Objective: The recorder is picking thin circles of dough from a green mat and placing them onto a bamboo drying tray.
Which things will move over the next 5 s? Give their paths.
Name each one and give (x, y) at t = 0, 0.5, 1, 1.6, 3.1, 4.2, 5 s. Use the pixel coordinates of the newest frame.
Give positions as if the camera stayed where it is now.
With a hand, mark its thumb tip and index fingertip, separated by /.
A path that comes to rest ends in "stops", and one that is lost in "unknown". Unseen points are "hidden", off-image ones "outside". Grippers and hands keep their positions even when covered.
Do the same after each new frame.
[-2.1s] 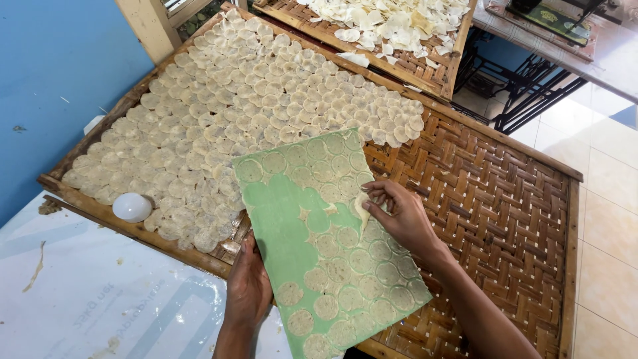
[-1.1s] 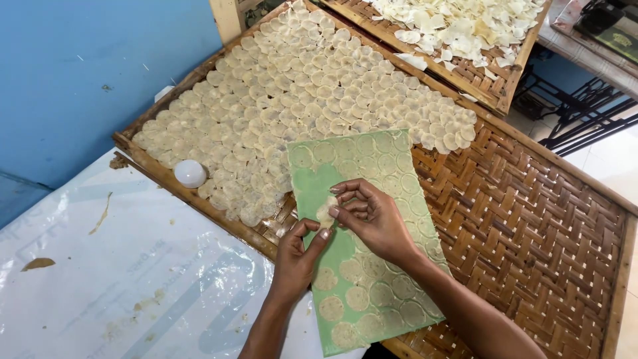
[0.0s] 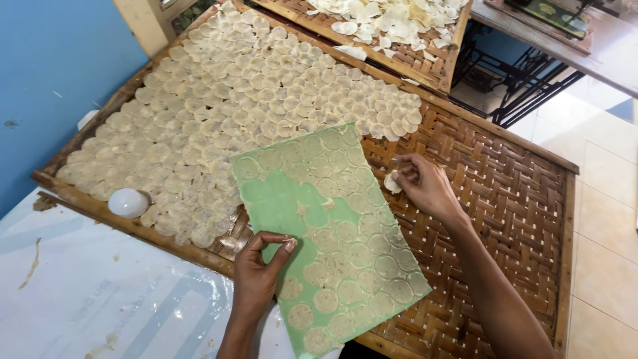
thin dough circle: (393, 182) (406, 179) (420, 143) (424, 111) stops
small dough scrap: (290, 242) (283, 239) (291, 243) (288, 246) (293, 230) (300, 209) (300, 209)
left hand: (292, 248)/(290, 244) (286, 246)/(288, 243) (292, 251)/(290, 245) (291, 251)/(285, 247) (275, 242)/(291, 231) (273, 242)/(287, 229) (273, 245)/(277, 222)
right hand: (395, 178)/(398, 162) (411, 176)/(417, 174) (424, 140)/(426, 137) (429, 106)/(432, 105) (297, 235)/(300, 226) (315, 212)/(305, 199) (308, 180)/(303, 169)

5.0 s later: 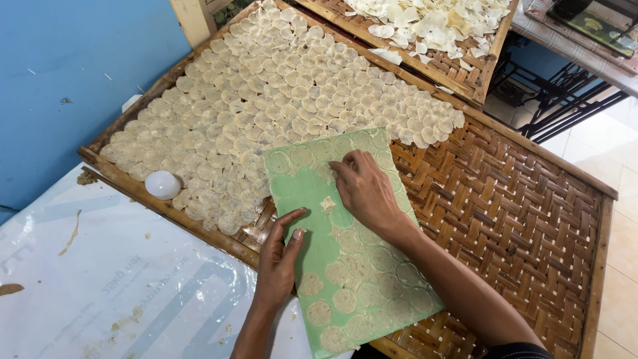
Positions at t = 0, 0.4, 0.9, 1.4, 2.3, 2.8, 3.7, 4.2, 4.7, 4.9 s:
thin dough circle: (341, 172) (342, 171) (355, 171) (404, 171) (456, 132) stops
right hand: (338, 175)/(334, 164) (332, 175)/(337, 157) (361, 171)/(361, 163) (410, 169)/(408, 166) (460, 127)/(463, 127) (361, 191)/(360, 183) (335, 196)/(336, 188) (338, 203)/(335, 195) (373, 179)/(365, 168) (368, 192)/(362, 181)

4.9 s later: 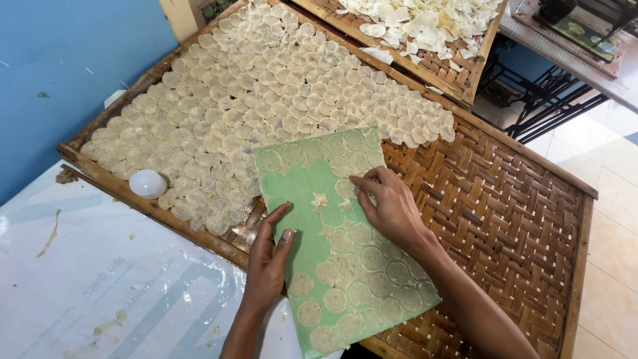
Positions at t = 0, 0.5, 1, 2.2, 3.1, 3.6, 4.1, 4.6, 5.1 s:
thin dough circle: (345, 187) (346, 187) (348, 189) (457, 125) (462, 121) stops
thin dough circle: hidden hidden hidden (379, 184) (379, 184) (379, 184) (384, 184) (388, 183) (451, 145)
left hand: (291, 235)/(290, 207) (298, 235)/(290, 204) (299, 236)/(285, 203) (284, 239)/(273, 209) (280, 235)/(284, 212) stops
right hand: (360, 193)/(353, 181) (353, 192)/(357, 179) (360, 191)/(359, 183) (465, 122)/(466, 117) (390, 185)/(391, 173) (389, 187)/(389, 176) (390, 188)/(392, 175) (397, 183)/(395, 178) (458, 144)/(460, 142)

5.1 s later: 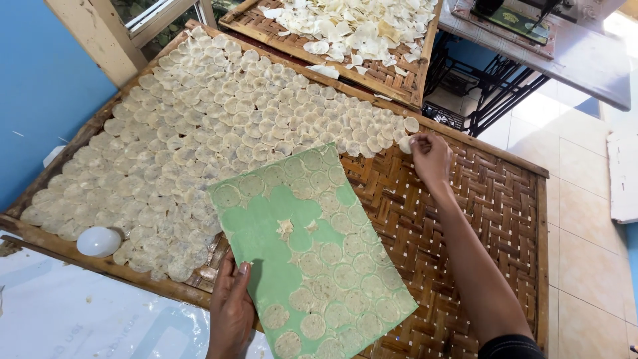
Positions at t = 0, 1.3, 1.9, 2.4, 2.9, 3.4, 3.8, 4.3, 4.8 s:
thin dough circle: (341, 222) (341, 222) (341, 222) (341, 222) (340, 219) (344, 217) (342, 219) (367, 196) (395, 145)
right hand: (412, 143)/(415, 141) (377, 211)/(379, 190) (373, 226)/(372, 209) (350, 226)/(344, 215) (341, 226)/(346, 212) (346, 224)/(348, 209) (347, 224)/(348, 219) (376, 195)/(374, 190) (400, 139)/(402, 138)

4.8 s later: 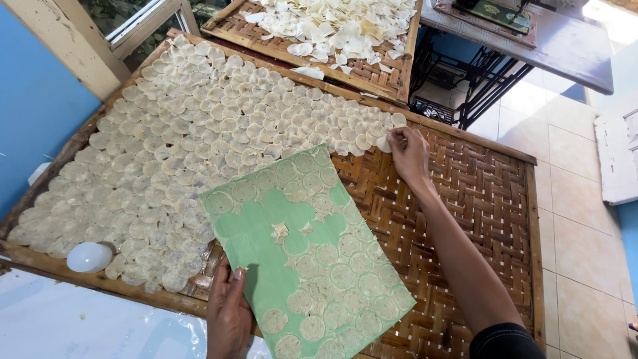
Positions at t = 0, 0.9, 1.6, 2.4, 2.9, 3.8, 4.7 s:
thin dough circle: (352, 214) (352, 214) (351, 215) (400, 144) (392, 146) stops
thin dough circle: (329, 177) (329, 177) (329, 177) (329, 177) (329, 177) (323, 183) (355, 182)
right hand: (389, 138)/(391, 137) (354, 217)/(344, 206) (356, 220)/(354, 213) (402, 144)/(404, 137) (384, 153)/(390, 141) (314, 190)/(314, 176) (364, 181)/(362, 176)

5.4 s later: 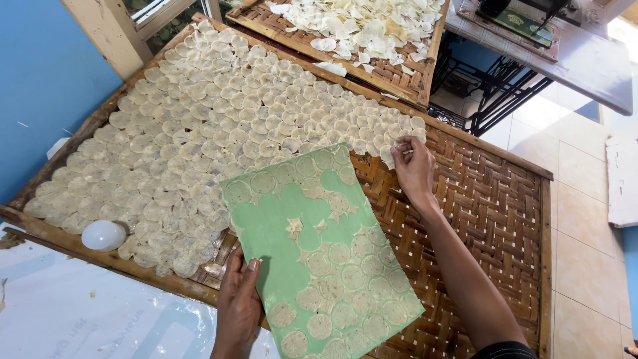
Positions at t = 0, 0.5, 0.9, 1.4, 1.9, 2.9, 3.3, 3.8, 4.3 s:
thin dough circle: (342, 160) (342, 160) (342, 160) (342, 160) (342, 160) (347, 172) (347, 175) (381, 168) (405, 154)
right hand: (394, 151)/(397, 145) (390, 171)/(400, 156) (396, 171)/(396, 158) (365, 187)/(367, 190) (297, 232)/(292, 224) (348, 180)/(352, 172) (346, 181)/(348, 175) (389, 169)/(390, 163) (405, 158)/(411, 150)

